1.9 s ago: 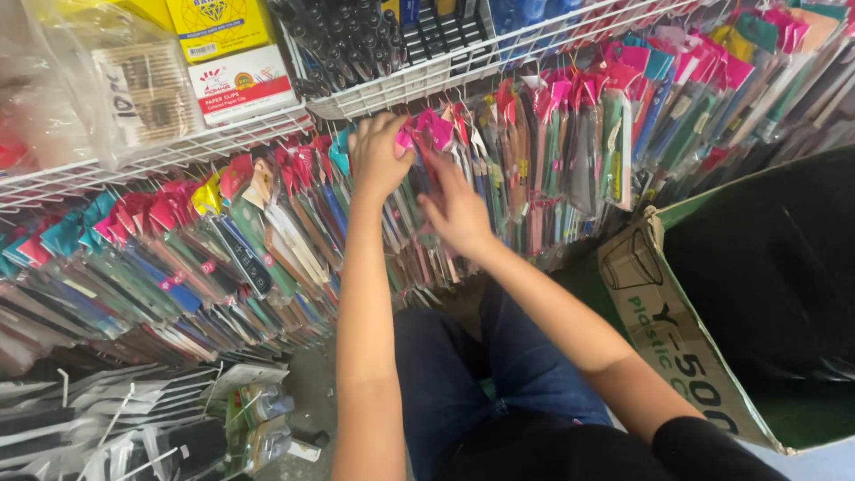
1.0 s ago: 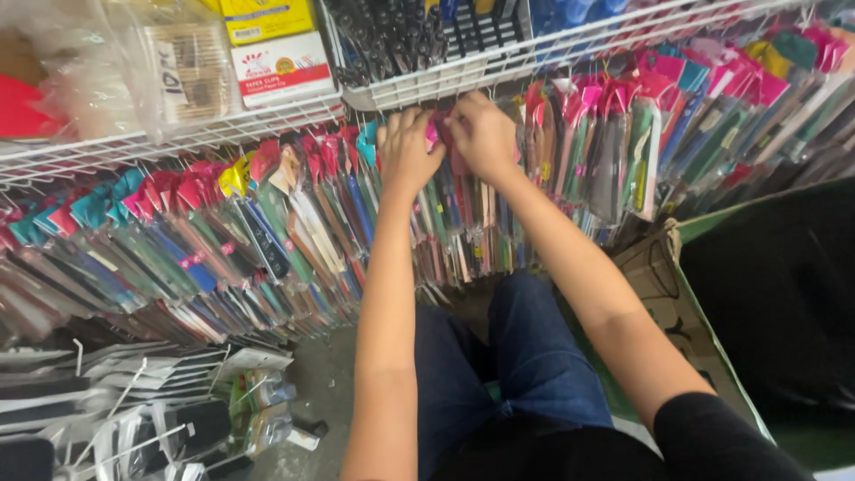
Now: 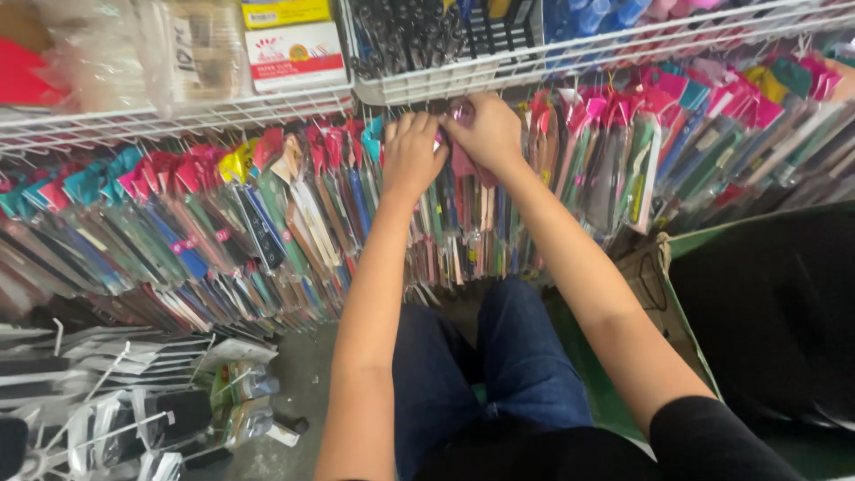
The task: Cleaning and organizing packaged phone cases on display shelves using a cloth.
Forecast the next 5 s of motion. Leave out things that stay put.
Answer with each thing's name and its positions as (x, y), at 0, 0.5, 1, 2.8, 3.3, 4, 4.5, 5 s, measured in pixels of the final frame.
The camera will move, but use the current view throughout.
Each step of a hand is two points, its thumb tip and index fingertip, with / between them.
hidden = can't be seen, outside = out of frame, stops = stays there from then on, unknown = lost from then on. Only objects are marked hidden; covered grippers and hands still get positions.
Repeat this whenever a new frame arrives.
pink cloth: (466, 162) (469, 160) (466, 156) hidden (607, 30) (519, 76) (477, 197) (461, 189)
red packaged phone case: hidden hidden hidden hidden (539, 24) (497, 23) (506, 44) (506, 44)
left hand: (443, 146)/(441, 126) (443, 146)/(440, 131) (444, 146)/(439, 130) (447, 143)/(446, 119) (446, 142)/(445, 119) (446, 143)/(441, 115) (430, 135)/(443, 108) (433, 144)/(441, 118)
right hand: (446, 125)/(461, 114) (457, 114)/(464, 112) (460, 116)/(462, 115) unknown

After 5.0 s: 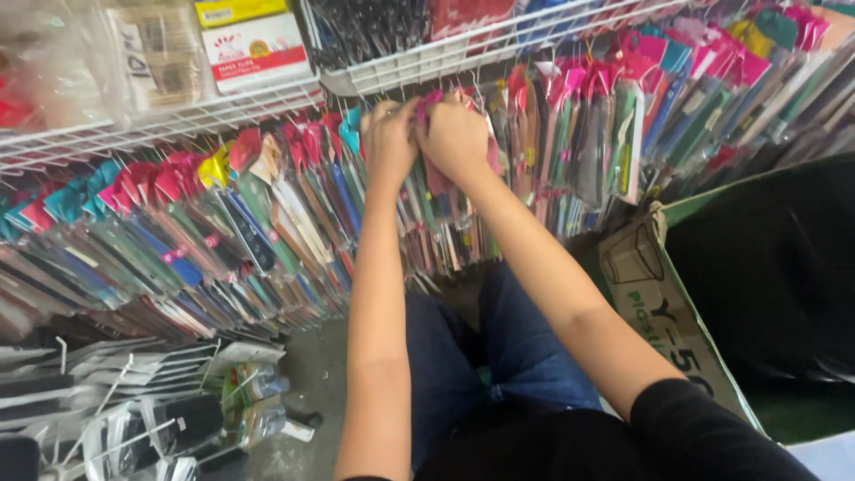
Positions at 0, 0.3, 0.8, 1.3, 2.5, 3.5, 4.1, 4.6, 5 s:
pink cloth: (444, 176) (440, 174) (448, 171) (448, 171) (526, 352) (536, 358) (566, 320) (588, 59) (598, 33)
blue phone case in pink-topped package: hidden hidden hidden hidden (504, 294) (503, 319) (509, 287) (512, 8) outside
dark gray phone case in pink-topped package: (427, 147) (426, 150) (429, 148) (428, 145) (488, 299) (494, 327) (505, 278) (473, 6) outside
left hand: (413, 133)/(418, 106) (412, 131)/(415, 106) (408, 138)/(410, 113) (408, 135)/(407, 123) (488, 320)/(464, 272) (515, 369)/(485, 296) (476, 326)/(473, 307) (401, 286)/(403, 267) outside
right hand: (421, 129)/(434, 126) (434, 125)/(435, 120) (438, 115)/(441, 112) (441, 112)/(443, 109) (522, 305)/(518, 310) (533, 296)/(521, 299) (527, 298)/(528, 275) outside outside

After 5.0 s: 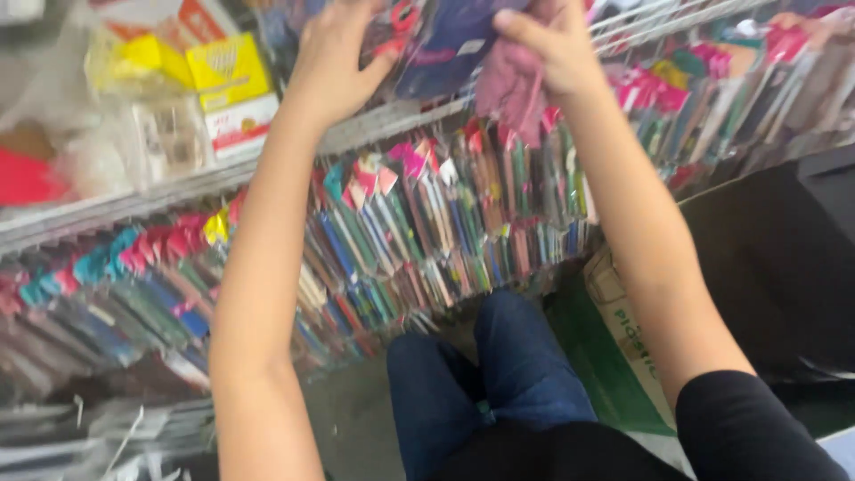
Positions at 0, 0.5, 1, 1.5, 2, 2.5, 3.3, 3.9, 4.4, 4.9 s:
pink cloth: (513, 83) (495, 106) (460, 174) (442, 258) (458, 271) (477, 286) (445, 380) stops
blue phone case in pink-topped package: (448, 43) (417, 42) (414, 74) stops
dark gray phone case in pink-topped package: (408, 55) (404, 34) hidden hidden hidden hidden hidden hidden hidden hidden
black phone case: hidden hidden hidden (407, 206) (418, 236) (447, 245) (375, 332) (377, 339) (374, 334) (375, 322)
left hand: (391, 57)/(379, 11) (374, 45)/(382, 13) (370, 31)/(376, 22) (370, 207)/(319, 164) (424, 375)/(405, 362) (429, 365)/(421, 351) (360, 358)/(370, 333) (361, 359)/(368, 334) (364, 360)/(360, 330) (361, 345)/(369, 316)
right hand: (506, 25)/outside (454, 59)/(443, 13) (449, 129)/(451, 103) (414, 216)/(406, 195) (429, 239)/(430, 224) (483, 247)/(489, 231) (417, 363)/(406, 355) (420, 358)/(410, 347) (420, 352)/(411, 346) (417, 351)/(414, 349)

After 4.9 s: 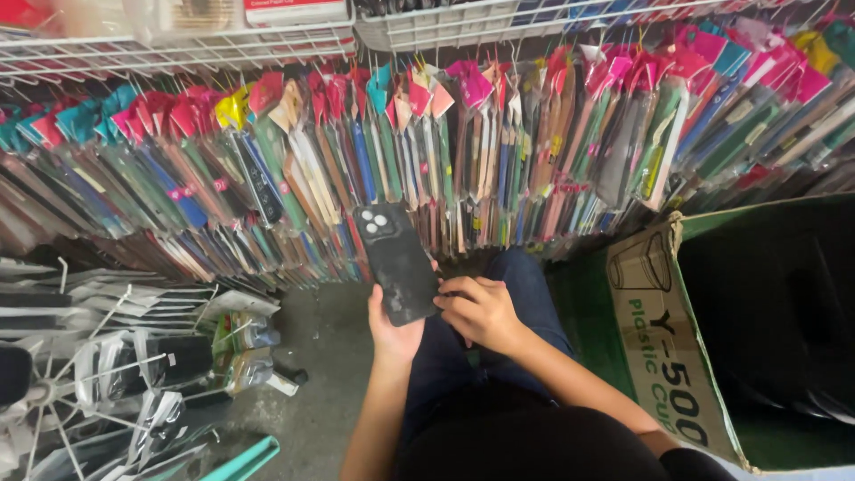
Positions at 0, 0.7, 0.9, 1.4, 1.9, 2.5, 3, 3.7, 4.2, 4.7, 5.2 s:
pink cloth: (468, 341) (488, 301) (484, 280) (479, 248) (511, 221) (472, 239) (478, 262) (612, 11) outside outside (559, 213)
blue phone case in pink-topped package: outside outside outside outside outside outside outside outside outside outside (479, 197)
black phone case: (397, 263) (457, 231) (454, 209) (455, 168) (451, 162) hidden hidden hidden hidden hidden hidden
left hand: (377, 284)/(389, 254) (473, 228)/(432, 182) (472, 204)/(437, 160) (456, 185)/(447, 163) (463, 199)/(455, 171) (412, 237)/(400, 218) (464, 236)/(491, 228) outside outside (525, 25)/outside (455, 231)/(471, 197)
right hand: (439, 305)/(437, 303) (461, 272)/(471, 230) (463, 241)/(470, 205) (457, 197)/(459, 169) (456, 194)/(454, 164) (465, 207)/(459, 178) (469, 293)/(473, 252) outside outside outside (536, 188)/(554, 170)

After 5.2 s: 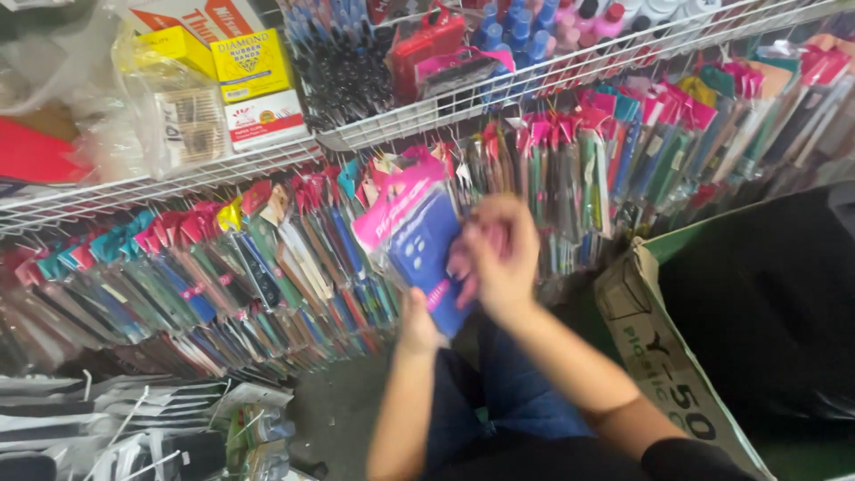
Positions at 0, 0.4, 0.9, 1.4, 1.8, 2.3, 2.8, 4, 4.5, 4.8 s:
pink cloth: (477, 254) (437, 264) (444, 246) (389, 335) (457, 306) (434, 303) (439, 290) (431, 366) (474, 279) (496, 282)
blue phone case in pink-topped package: (425, 254) (441, 286) (442, 299) (379, 289) (416, 302) (426, 290) (438, 300) (453, 304) (441, 307) (389, 302)
left hand: (413, 286)/(426, 256) (414, 304)/(441, 278) (435, 347)/(452, 308) (446, 371)/(420, 292) (456, 359)/(434, 310) (465, 344)/(442, 293) (438, 327)/(450, 300) (444, 291)/(450, 259) (420, 307)/(425, 294) (375, 326)/(374, 273)
right hand: (453, 237)/(466, 221) (430, 287)/(418, 265) (443, 277)/(434, 266) (406, 377)/(392, 371) (436, 302)/(460, 303) (445, 329)/(446, 332) (441, 308)/(437, 298) (436, 397)/(424, 401) (471, 302)/(467, 291) (497, 292)/(490, 273)

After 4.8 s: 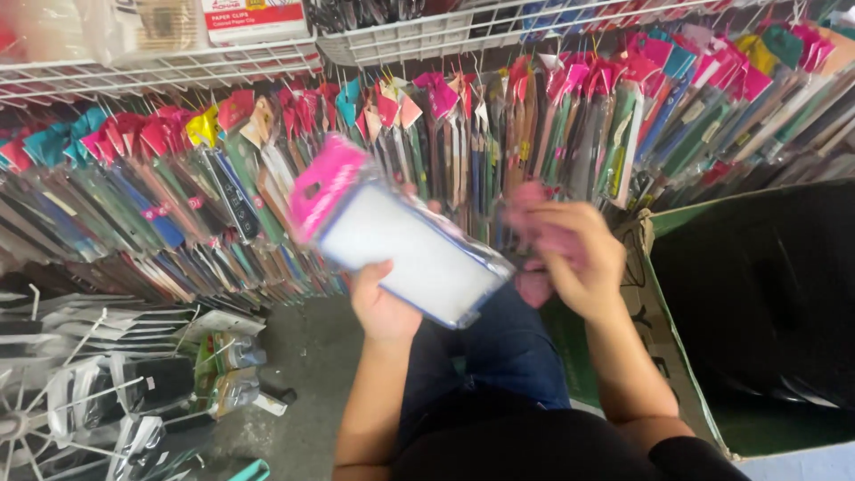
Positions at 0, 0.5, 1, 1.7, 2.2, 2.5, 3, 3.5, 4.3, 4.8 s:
pink cloth: (537, 240) (467, 260) (482, 236) (515, 282) (539, 291) (592, 231) (547, 274) (560, 249) (537, 255) (544, 250)
blue phone case in pink-topped package: (401, 243) (426, 227) (449, 238) (495, 235) (502, 268) (494, 240) (512, 249) (504, 255) (482, 310) (419, 271)
left hand: (388, 271)/(389, 209) (424, 266)/(443, 207) (445, 268)/(473, 237) (494, 280)/(509, 238) (511, 313)/(511, 263) (512, 285)/(490, 202) (528, 263)/(513, 213) (509, 286)/(503, 223) (489, 325)/(499, 280) (436, 280)/(409, 246)
right hand: (537, 252)/(531, 229) (451, 310)/(444, 266) (462, 269)/(478, 201) (521, 269)/(510, 239) (550, 264)/(524, 270) (603, 212)/(580, 184) (532, 266)/(549, 234) (527, 247)/(555, 236) (506, 282)/(523, 243) (530, 267)/(553, 220)

